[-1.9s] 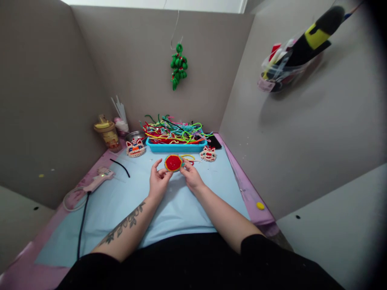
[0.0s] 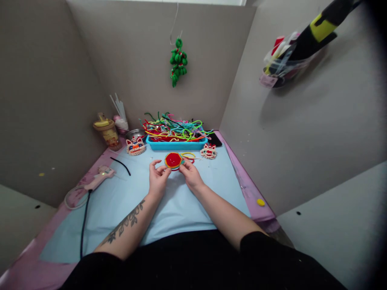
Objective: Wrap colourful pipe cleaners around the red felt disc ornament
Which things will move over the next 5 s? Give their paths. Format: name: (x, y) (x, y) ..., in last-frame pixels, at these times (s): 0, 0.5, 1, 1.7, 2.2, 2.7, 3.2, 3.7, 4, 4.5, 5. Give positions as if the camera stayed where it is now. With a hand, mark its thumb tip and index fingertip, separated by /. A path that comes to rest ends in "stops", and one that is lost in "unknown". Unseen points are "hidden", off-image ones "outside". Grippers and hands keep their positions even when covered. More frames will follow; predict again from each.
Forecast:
left hand: (170, 169)/(160, 162) (175, 168)/(162, 158) (175, 168)/(165, 157) (176, 171)/(174, 165) (175, 170)/(173, 166) (175, 169)/(172, 166) (175, 169)/(172, 166) (175, 169)/(172, 166) (175, 169)/(174, 166) (174, 168)/(172, 165) (172, 166)/(170, 162)
right hand: (179, 165)/(178, 166) (178, 167)/(178, 169) (179, 166)/(179, 169) (178, 165)/(179, 167) (178, 165)/(179, 167) (178, 166)/(181, 166) (179, 167)/(180, 164) (175, 169)/(174, 168) (176, 168)/(177, 171) (178, 167)/(177, 168) (174, 172)/(175, 166)

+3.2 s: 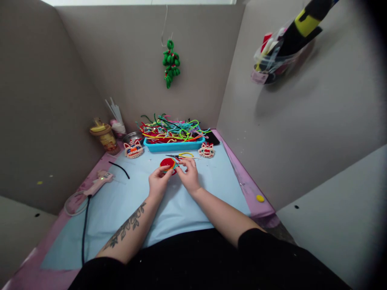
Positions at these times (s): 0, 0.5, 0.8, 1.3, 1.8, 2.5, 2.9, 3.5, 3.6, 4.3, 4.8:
right hand: (177, 168)/(178, 165) (173, 170)/(172, 169) (174, 169)/(176, 172) (176, 168)/(176, 169) (172, 173)/(173, 167) (171, 172)/(174, 172) (176, 168)/(176, 169) (177, 164)/(176, 168) (177, 164)/(177, 168) (178, 163)/(176, 167) (174, 168)/(173, 169)

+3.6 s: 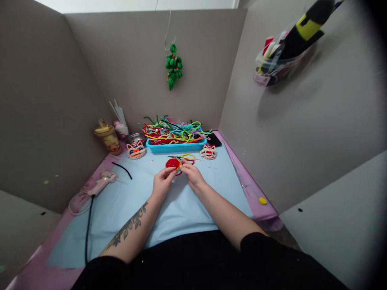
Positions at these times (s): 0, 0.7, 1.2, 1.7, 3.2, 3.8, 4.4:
left hand: (176, 172)/(175, 169) (174, 169)/(170, 161) (174, 170)/(172, 166) (175, 171)/(173, 168) (175, 172)/(175, 163) (173, 171)/(165, 165) (171, 170)/(163, 164)

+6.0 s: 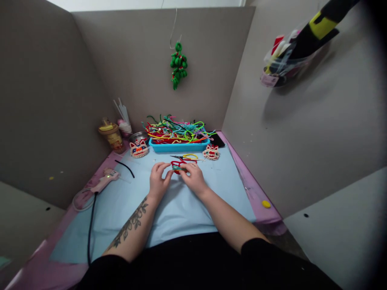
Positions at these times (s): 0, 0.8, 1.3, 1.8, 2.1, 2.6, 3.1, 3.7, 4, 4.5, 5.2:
red disc ornament with colourful pipe cleaner rim: (178, 168) (176, 172) stops
left hand: (171, 171)/(170, 165) (174, 173)/(177, 173) (174, 173)/(174, 170) (172, 173)/(175, 169) (173, 175)/(175, 172) (172, 174)/(176, 173) (172, 170)/(168, 165) (172, 170)/(166, 167) (174, 173)/(170, 168) (176, 175)/(176, 173) (177, 175)/(178, 176)

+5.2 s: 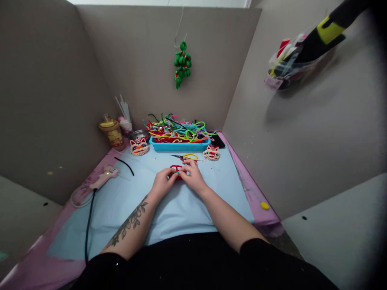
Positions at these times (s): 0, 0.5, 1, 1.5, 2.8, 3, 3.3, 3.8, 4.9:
left hand: (177, 174)/(178, 175) (175, 170)/(175, 174) (173, 169)/(173, 173) (175, 169)/(174, 173) (174, 169)/(173, 174) (176, 171)/(174, 175) (176, 173)/(175, 175) (176, 172)/(174, 175) (174, 169)/(171, 161)
right hand: (180, 171)/(179, 173) (183, 167)/(182, 166) (180, 171)/(179, 168) (182, 171)/(181, 169) (182, 170)/(182, 164) (182, 170)/(182, 169) (182, 169)/(185, 173) (178, 173)/(180, 177) (183, 167)/(183, 161)

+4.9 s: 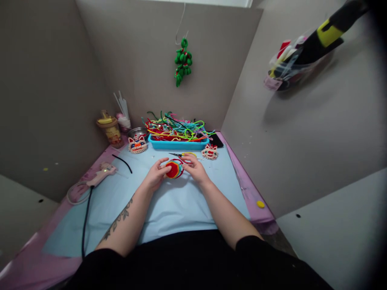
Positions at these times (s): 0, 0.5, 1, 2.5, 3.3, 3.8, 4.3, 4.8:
left hand: (173, 168)/(169, 160) (167, 162)/(165, 159) (176, 168)/(175, 174) (172, 168)/(170, 174) (180, 186)/(177, 163) (181, 184)/(169, 155) (180, 180)/(177, 165) (178, 193)/(179, 163)
right hand: (182, 166)/(182, 160) (184, 163)/(185, 165) (186, 163)/(186, 165) (186, 167)/(186, 167) (185, 169)/(185, 171) (181, 167)/(182, 167) (175, 173)/(177, 174) (181, 171)/(178, 171)

